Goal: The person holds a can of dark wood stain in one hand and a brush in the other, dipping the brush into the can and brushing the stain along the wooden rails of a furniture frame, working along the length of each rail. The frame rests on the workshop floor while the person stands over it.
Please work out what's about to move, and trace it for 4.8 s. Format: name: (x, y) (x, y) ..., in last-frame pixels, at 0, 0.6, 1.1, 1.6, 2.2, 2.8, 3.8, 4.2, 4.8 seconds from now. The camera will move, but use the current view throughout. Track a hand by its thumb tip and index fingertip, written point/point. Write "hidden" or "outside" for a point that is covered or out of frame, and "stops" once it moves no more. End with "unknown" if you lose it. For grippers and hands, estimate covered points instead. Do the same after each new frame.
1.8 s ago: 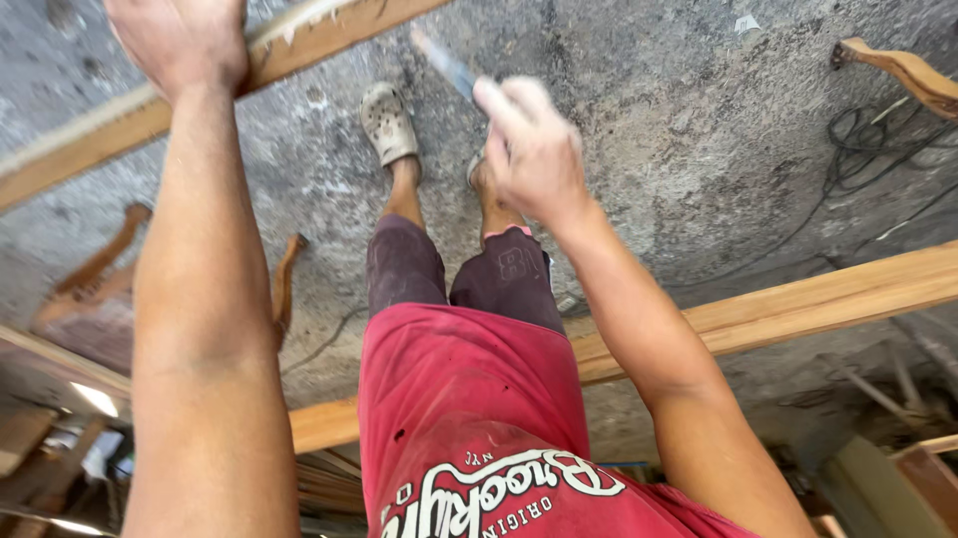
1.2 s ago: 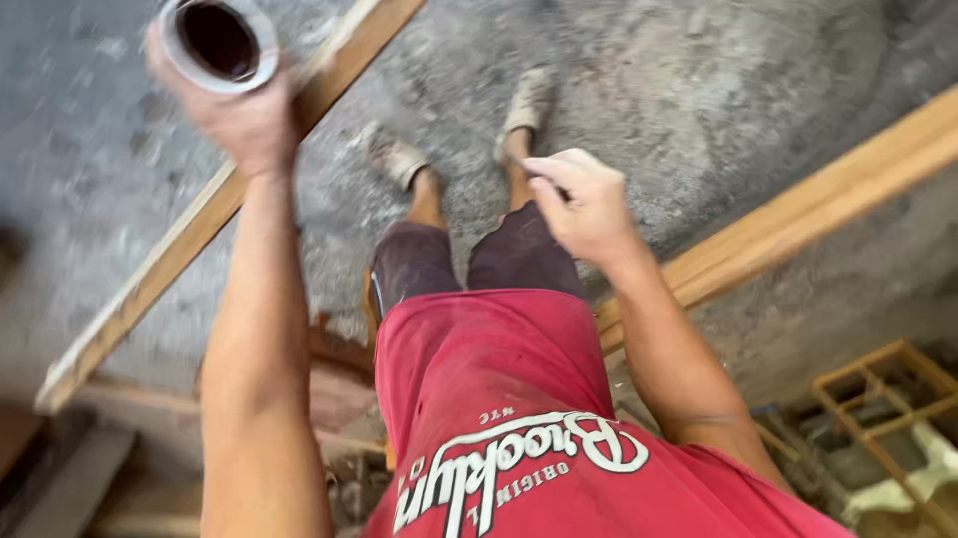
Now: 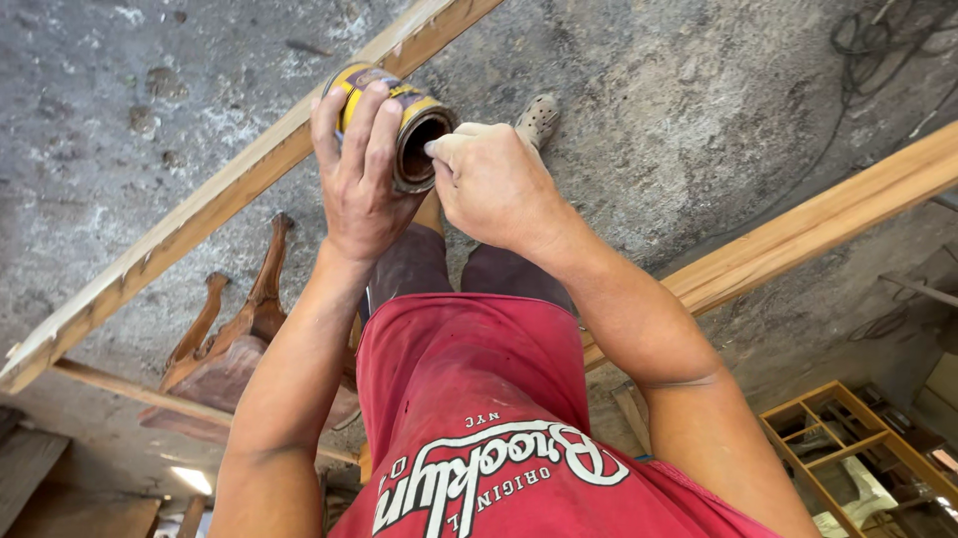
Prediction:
open yellow-labelled tin can: (392, 126) (279, 85) (224, 68) (336, 102) (365, 116) (265, 88) (220, 71) stops
black-handled putty knife: (496, 121) (560, 114) (527, 87) (402, 144) (393, 137) (487, 135) (558, 19) (544, 30) (551, 25)
left hand: (432, 149)/(393, 104) (318, 107)/(228, 51) (277, 81)/(178, 52) (382, 121)/(298, 76) (400, 138)/(357, 99) (305, 96)/(208, 55) (268, 90)/(171, 53) stops
right hand: (434, 162)/(430, 154) (589, 137)/(583, 126) (549, 115)/(542, 98) (445, 164)/(432, 141) (409, 150)/(401, 137) (520, 144)/(511, 127) (570, 55)/(572, 16) (560, 60)/(558, 22) (566, 62)/(566, 17)

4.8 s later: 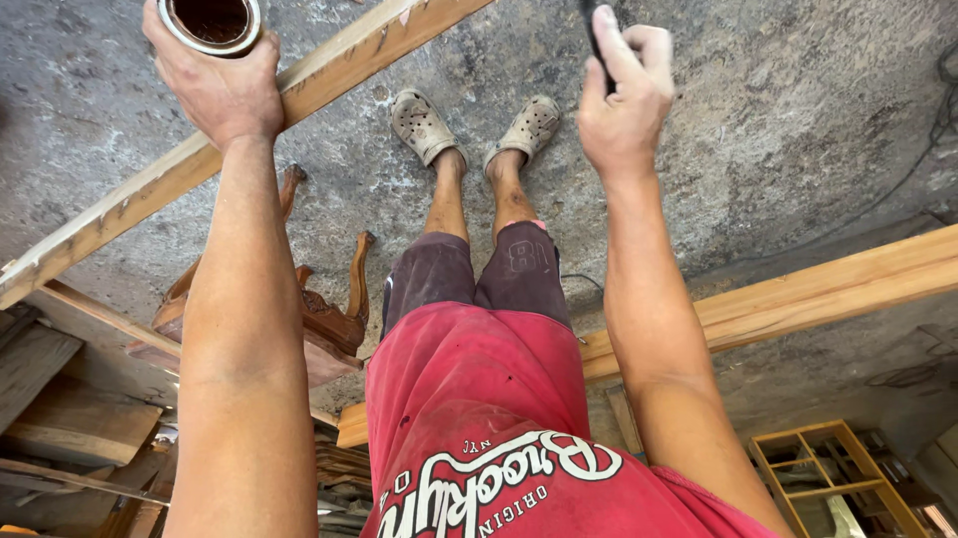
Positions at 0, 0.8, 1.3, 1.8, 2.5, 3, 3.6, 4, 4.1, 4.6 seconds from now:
open yellow-labelled tin can: (210, 18) (211, 19) (210, 15) (212, 14) (210, 18) (207, 15) (210, 23) (216, 35) (214, 33) (221, 42)
black-handled putty knife: (590, 18) (621, 5) (587, 8) outside (630, 3) (590, 13) (573, 25) (602, 13) (567, 24) (618, 25)
left hand: (263, 45)/outside (264, 48)/outside (268, 48)/outside (267, 46)/outside (266, 49)/outside (263, 48)/outside (269, 43)/(161, 3) (264, 42)/(169, 6) stops
right hand: (601, 64)/(609, 12) (614, 53)/outside (610, 49)/outside (604, 49)/(607, 1) (626, 42)/outside (616, 42)/outside (592, 53)/(590, 15) (588, 58)/(591, 16) (585, 59)/(583, 19) (601, 56)/(604, 12)

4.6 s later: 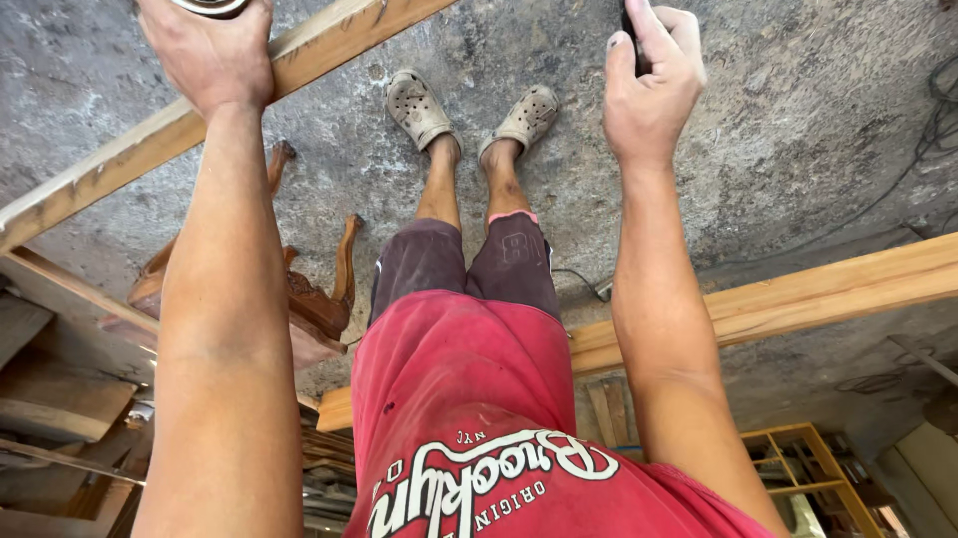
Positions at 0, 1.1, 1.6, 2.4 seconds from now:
open yellow-labelled tin can: (210, 4) outside outside (218, 4)
black-handled putty knife: (626, 15) (591, 5) (558, 22) outside
right hand: (606, 46)/(612, 0) (604, 51)/outside (591, 55)/(593, 5) (637, 36)/outside

